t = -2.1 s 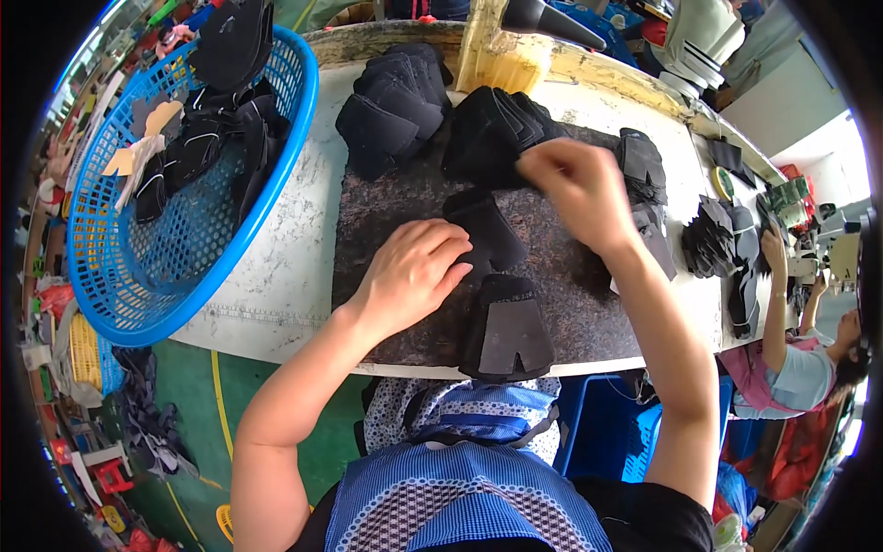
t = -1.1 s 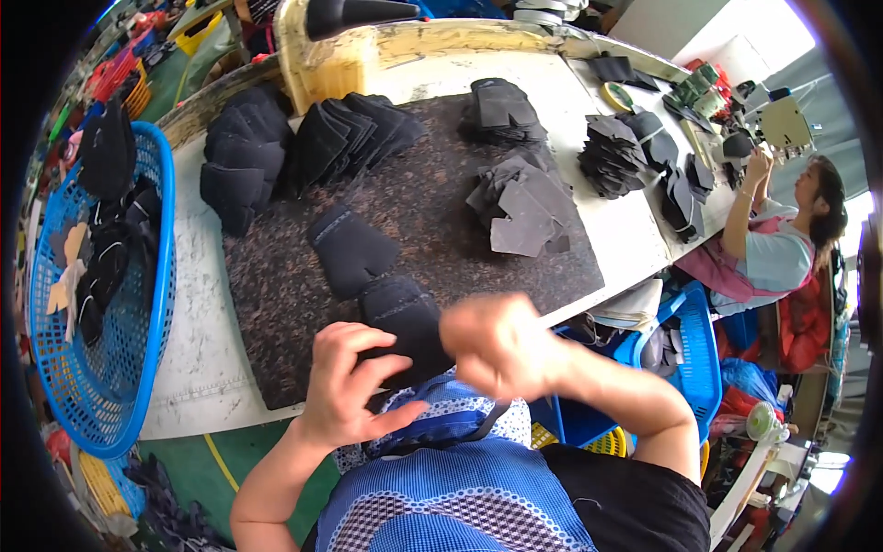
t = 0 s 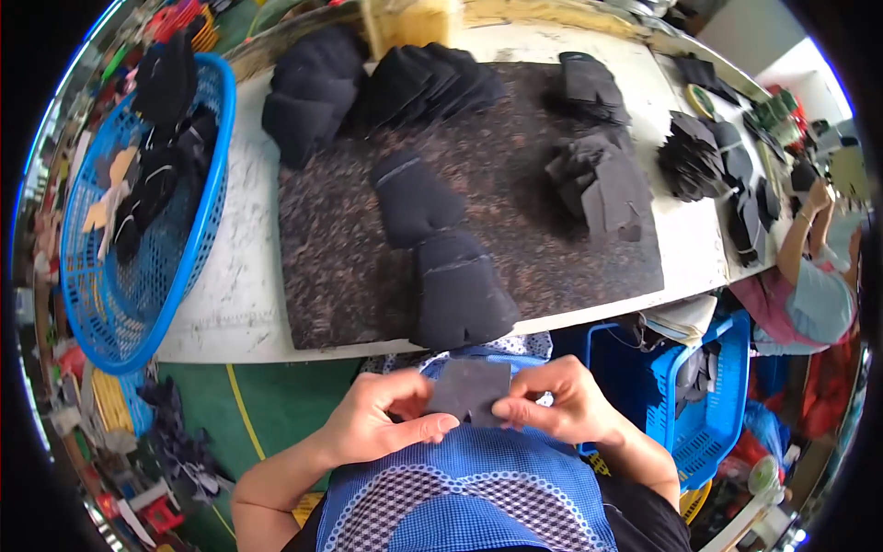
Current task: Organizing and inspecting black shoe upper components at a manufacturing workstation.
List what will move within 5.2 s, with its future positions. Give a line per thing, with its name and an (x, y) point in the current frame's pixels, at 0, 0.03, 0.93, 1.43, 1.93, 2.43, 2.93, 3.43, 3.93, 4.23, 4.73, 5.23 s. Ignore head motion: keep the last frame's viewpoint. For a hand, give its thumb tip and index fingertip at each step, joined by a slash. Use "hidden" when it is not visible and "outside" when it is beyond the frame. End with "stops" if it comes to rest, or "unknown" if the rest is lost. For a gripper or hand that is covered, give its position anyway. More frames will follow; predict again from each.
black notched shoe upper piece: (415, 199) (415, 199) (415, 199) (401, 201) (442, 296) (447, 306) (447, 306) (447, 306) (447, 306) (447, 306) (447, 306) hidden
black notched shoe upper piece: hidden hidden hidden hidden (399, 194) (399, 194) (399, 194) (399, 194) (399, 194) (390, 200) (386, 137) (427, 287)
grey notched reinforcement piece: (469, 391) (468, 397) (456, 300) (452, 307) hidden hidden hidden hidden hidden hidden hidden hidden
grey notched reinforcement piece: (611, 196) (611, 196) (611, 196) (611, 196) (611, 196) (593, 189) (637, 250) (449, 356) (440, 299) (434, 305) (434, 305) hidden
left hand: (444, 414)/(427, 405) (444, 423)/(427, 416) (442, 325)/(445, 298) (351, 277)/(347, 272) (389, 227)/(395, 211) (494, 243)/(505, 205) (566, 198)/(584, 147) (432, 365)/(406, 373) (432, 306)/(408, 323) (354, 249)/(344, 252) (304, 241)/(292, 220) (473, 268)/(483, 226)
right hand: (495, 411)/(500, 411) (493, 419)/(500, 425) (490, 314)/(513, 282) (420, 208)/(422, 199) (473, 339)/(463, 318) (600, 188)/(612, 164) (664, 256)/(677, 253) (482, 358)/(497, 375) (470, 304)/(504, 304) (440, 206)/(432, 182) (449, 158)/(448, 139) (611, 217)/(633, 185)

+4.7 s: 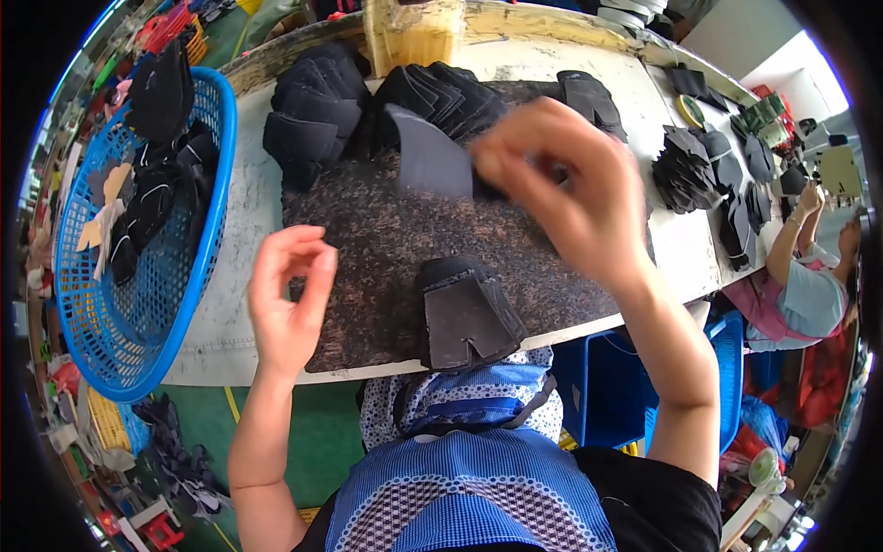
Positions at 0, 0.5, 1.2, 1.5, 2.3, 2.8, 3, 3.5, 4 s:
stack of layered black and grey shoe pieces: (466, 315) (466, 315) (466, 315) (466, 315) (466, 315) (467, 310) (456, 310) (579, 124) (613, 93)
black notched shoe upper piece: (430, 156) (467, 311) (467, 311) (467, 311) (467, 311) hidden hidden hidden hidden
grey notched reinforcement piece: (624, 226) (624, 226) (631, 302) (494, 441) (465, 332) (470, 315) hidden hidden hidden
left hand: (328, 255)/(315, 233) (507, 290)/(522, 252) (625, 328)/(611, 270) (482, 442)/(470, 437) (446, 333)/(431, 331) (464, 369)/(449, 331) (453, 368)/(434, 343) (566, 230)/(550, 142) (596, 105)/(599, 70)
right hand: (491, 181)/(490, 161) (629, 239)/(652, 210) (642, 303)/(654, 306) (521, 439)/(523, 424) (498, 339)/(510, 321) (475, 335)/(517, 281) (455, 355)/(498, 291) (583, 148)/(593, 86) (634, 70)/(652, 48)

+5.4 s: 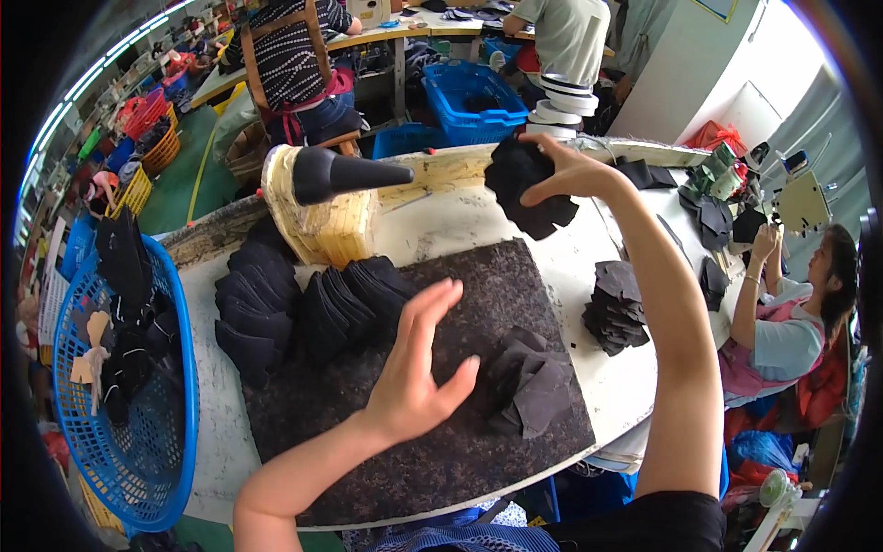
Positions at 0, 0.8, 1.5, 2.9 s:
stack of layered black and grey shoe pieces: (530, 184) (504, 184) stops
stack of grey-topped shoe pieces: (533, 197) (504, 196) stops
fanned stack of black shoe uppers: (352, 304) (352, 304) (317, 394) (333, 387)
left hand: (473, 364)/(457, 291) (356, 377)/(321, 323) (348, 427)/(289, 379) (457, 430)/(460, 402)
right hand: (527, 204)/(521, 140) (405, 269)/(414, 241) (355, 407)/(330, 392) (525, 409)/(536, 381)

